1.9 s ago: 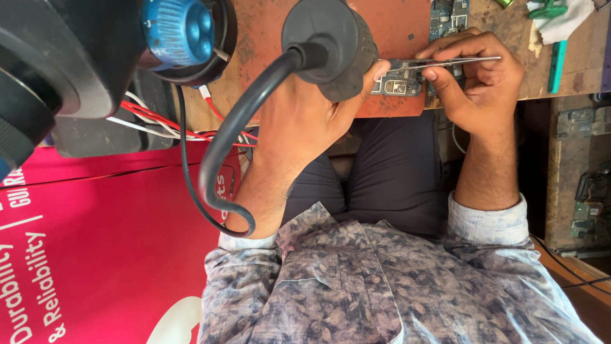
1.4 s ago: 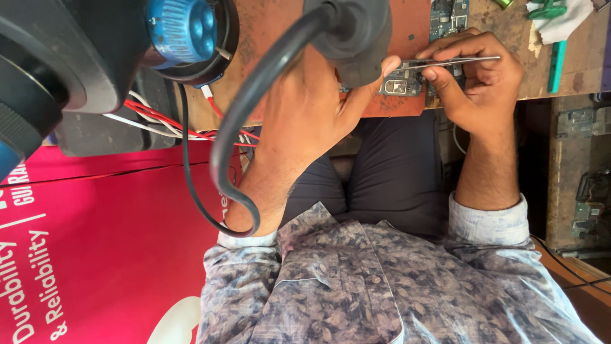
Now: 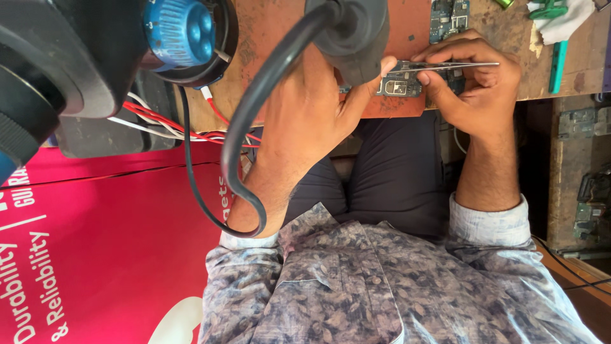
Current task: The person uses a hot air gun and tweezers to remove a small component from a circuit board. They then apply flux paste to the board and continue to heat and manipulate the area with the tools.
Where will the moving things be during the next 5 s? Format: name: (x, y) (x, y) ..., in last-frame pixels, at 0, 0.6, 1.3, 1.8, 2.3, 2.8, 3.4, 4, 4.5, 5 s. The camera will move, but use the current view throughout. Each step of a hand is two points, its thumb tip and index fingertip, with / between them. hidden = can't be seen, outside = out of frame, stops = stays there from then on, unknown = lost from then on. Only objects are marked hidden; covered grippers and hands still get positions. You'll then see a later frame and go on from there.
black hot air gun: (351, 34) (353, 36) (346, 37) (342, 35) (335, 44) (332, 39) stops

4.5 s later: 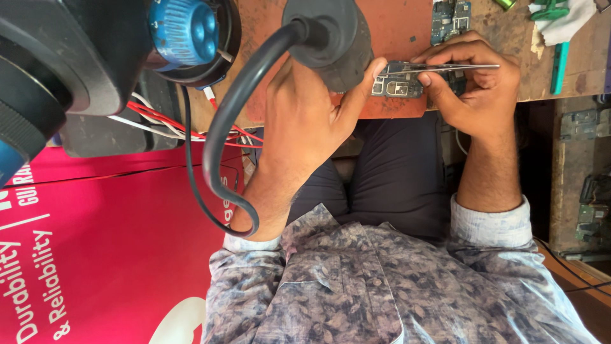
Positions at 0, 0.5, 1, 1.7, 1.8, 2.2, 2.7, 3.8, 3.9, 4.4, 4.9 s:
black hot air gun: (331, 42) (333, 40) (335, 36) (329, 37) (328, 34) (329, 36) (331, 34) (319, 37) stops
left hand: (376, 72)/(336, 50) (379, 70)/(343, 52) (387, 67)/(343, 54) (380, 67)/(341, 51) (377, 67)/(333, 52) (380, 66)/(343, 51) (384, 63)/(343, 50) (375, 65)/(338, 56) stops

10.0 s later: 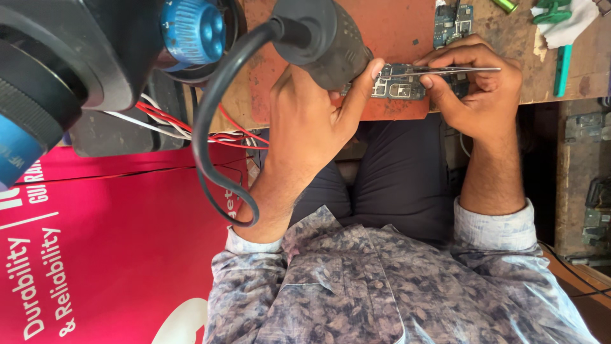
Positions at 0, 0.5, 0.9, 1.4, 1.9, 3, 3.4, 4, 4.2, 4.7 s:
black hot air gun: (323, 42) (325, 42) (326, 42) (331, 41) (328, 42) (337, 40) (328, 43) (333, 45) (335, 47) (337, 47)
left hand: (374, 71)/(335, 59) (378, 68)/(341, 54) (380, 70)/(339, 55) (384, 71)/(345, 58) (378, 73)/(337, 57) (387, 70)/(346, 56) (377, 73)/(337, 57) (381, 70)/(342, 49) (382, 73)/(348, 52) (380, 73)/(344, 63)

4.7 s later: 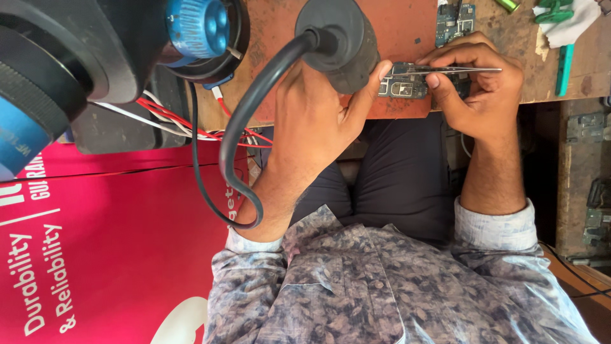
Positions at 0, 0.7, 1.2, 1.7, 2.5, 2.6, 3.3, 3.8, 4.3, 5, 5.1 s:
left hand: (383, 72)/(346, 61) (387, 68)/(350, 57) (387, 71)/(349, 50) (388, 69)/(353, 54) (388, 68)/(348, 54) (384, 70)/(350, 55) (385, 71)/(346, 47) (388, 69)/(350, 46) (387, 72)/(346, 49) (384, 65)/(346, 45) (383, 67)/(343, 44)

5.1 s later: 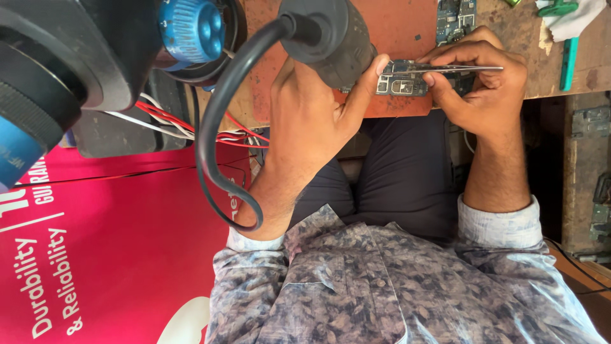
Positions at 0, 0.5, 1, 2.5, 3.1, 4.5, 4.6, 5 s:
black hot air gun: (330, 39) (327, 37) (335, 41) (329, 39) (323, 40) (271, 119) (276, 137) (270, 164)
metal tweezers: (452, 69) (451, 70) (450, 70) (450, 69) (452, 70) (461, 59) (467, 57) (526, 33)
left hand: (381, 67)/(341, 45) (382, 64)/(344, 45) (383, 66)/(343, 46) (382, 71)/(342, 47) (377, 71)/(340, 52) (344, 101)/(293, 71) (335, 113)/(281, 93) (316, 145)/(260, 138)
right hand: (426, 72)/(439, 61) (427, 73)/(439, 64) (427, 73)/(440, 65) (426, 72)/(439, 64) (430, 76)/(440, 66) (448, 62)/(463, 53) (455, 59)/(473, 49) (537, 45)/(538, 42)

